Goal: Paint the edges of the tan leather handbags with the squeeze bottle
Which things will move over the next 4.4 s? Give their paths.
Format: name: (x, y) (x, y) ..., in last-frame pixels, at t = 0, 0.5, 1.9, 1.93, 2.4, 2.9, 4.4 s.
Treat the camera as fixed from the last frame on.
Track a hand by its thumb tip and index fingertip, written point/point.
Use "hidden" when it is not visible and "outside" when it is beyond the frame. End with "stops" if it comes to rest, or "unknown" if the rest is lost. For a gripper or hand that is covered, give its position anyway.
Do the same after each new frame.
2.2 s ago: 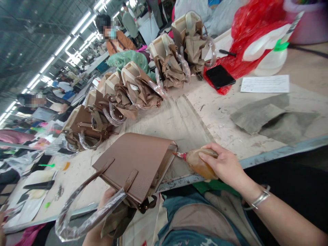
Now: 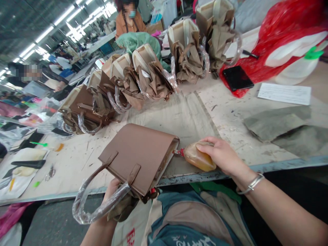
tan leather handbag: (138, 157) (138, 158) (142, 134) (143, 132) (140, 132) (134, 139) (155, 128)
left hand: (135, 178)/(135, 173) (135, 179)/(135, 175) (134, 120)/(142, 123) (134, 120)/(142, 123) (132, 126)/(137, 127) (122, 139)/(122, 147) (143, 121)/(146, 122)
right hand: (199, 147)/(198, 147) (198, 147)/(197, 148) (199, 147)/(198, 148) (199, 147)/(198, 148) (201, 148)/(197, 146) (199, 148)/(196, 148) (205, 152)/(203, 147)

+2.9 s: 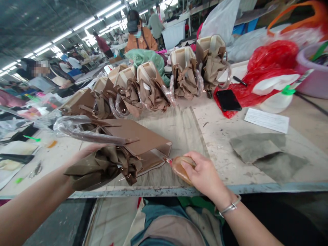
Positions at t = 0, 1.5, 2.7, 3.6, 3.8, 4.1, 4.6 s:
tan leather handbag: (126, 147) (146, 139) (142, 139) (145, 137) (145, 137) (146, 136) (150, 136)
amber squeeze bottle with red nozzle: (182, 168) (188, 165) (181, 181) (178, 183) (182, 179) (183, 178) (186, 178)
left hand: (114, 145)/(112, 154) (136, 131)/(138, 133) (134, 128)/(137, 128) unknown
right hand: (186, 163)/(183, 162) (191, 167)/(189, 162) (184, 178)/(184, 172) (183, 184)/(182, 178) (185, 182)/(185, 177) (187, 183)/(185, 178) (191, 181)/(191, 175)

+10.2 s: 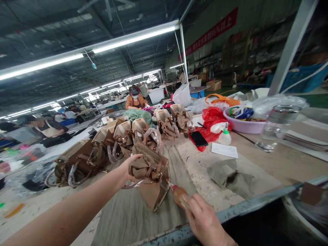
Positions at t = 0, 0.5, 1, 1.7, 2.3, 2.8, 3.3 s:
amber squeeze bottle with red nozzle: (179, 195) (184, 181) (183, 181) (182, 187) (184, 181) (182, 181) (182, 185)
right hand: (187, 204)/(182, 198) (195, 195)/(186, 186) (194, 195)/(185, 186) (192, 201)/(181, 191) (192, 195)/(183, 186) (191, 196)/(183, 185) (192, 200)/(184, 187)

